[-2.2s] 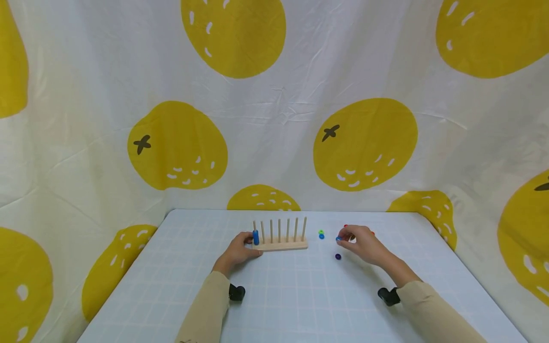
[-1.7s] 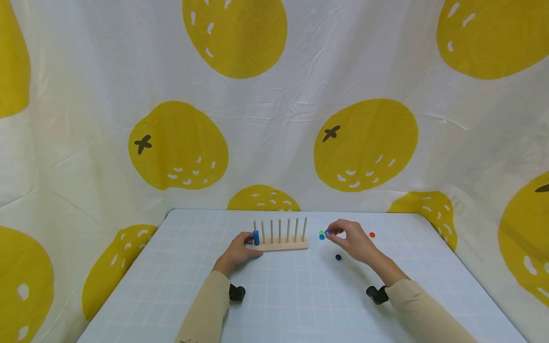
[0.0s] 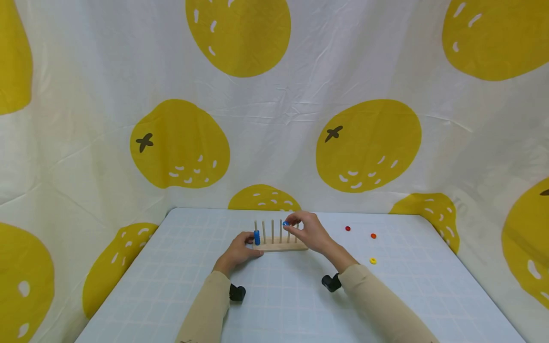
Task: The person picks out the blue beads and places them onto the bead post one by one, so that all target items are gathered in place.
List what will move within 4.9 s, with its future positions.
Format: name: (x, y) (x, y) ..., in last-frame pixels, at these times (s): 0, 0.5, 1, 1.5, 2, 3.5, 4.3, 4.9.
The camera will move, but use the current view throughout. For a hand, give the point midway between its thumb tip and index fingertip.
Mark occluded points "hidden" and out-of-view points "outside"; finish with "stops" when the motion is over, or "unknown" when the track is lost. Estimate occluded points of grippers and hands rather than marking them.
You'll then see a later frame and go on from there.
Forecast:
blue bead: (285, 224) (270, 222) (261, 220) (256, 219) (255, 221) (256, 229) stops
right hand: (283, 228) (268, 226) (258, 223) (254, 223) (252, 224) (276, 222) (325, 226) (329, 237)

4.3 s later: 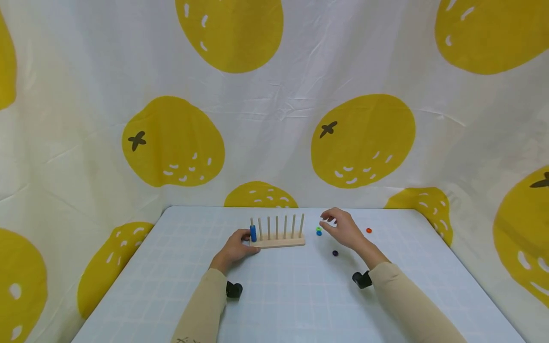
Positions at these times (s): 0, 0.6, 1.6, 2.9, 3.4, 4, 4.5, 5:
blue bead: (319, 233) (319, 233) (319, 234) (314, 228) (306, 226) (295, 222) (286, 218) (268, 215)
right hand: (320, 222) (324, 233) (320, 238) (314, 232) (305, 230) (293, 226) (284, 223) (265, 219)

